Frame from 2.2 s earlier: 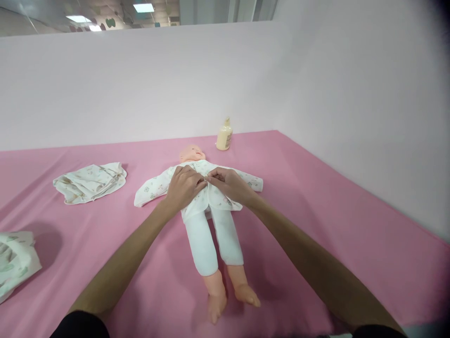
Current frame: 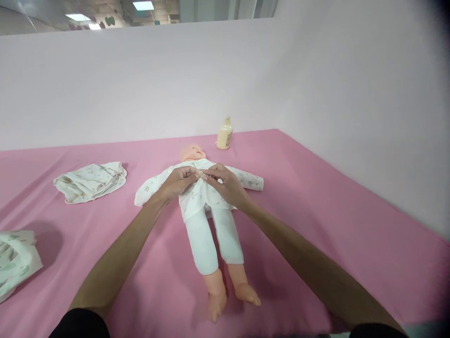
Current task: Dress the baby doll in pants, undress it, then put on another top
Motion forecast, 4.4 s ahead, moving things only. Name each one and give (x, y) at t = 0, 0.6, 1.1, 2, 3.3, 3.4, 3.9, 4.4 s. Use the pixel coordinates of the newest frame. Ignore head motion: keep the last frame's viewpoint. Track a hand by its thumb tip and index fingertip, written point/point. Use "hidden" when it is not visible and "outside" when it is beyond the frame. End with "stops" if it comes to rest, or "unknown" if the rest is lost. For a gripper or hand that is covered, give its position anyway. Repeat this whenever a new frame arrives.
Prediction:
left hand: (203, 174)/(203, 178) (207, 179)/(203, 183) (211, 180)/(205, 187) (210, 179)/(207, 184) (207, 175)/(203, 180) stops
right hand: (205, 176)/(199, 173) (212, 187)/(208, 185) (215, 181)/(214, 184) (210, 178)/(213, 181) (210, 176)/(204, 174) (210, 176)/(204, 173) (209, 177)/(203, 173) (206, 176)/(202, 174)

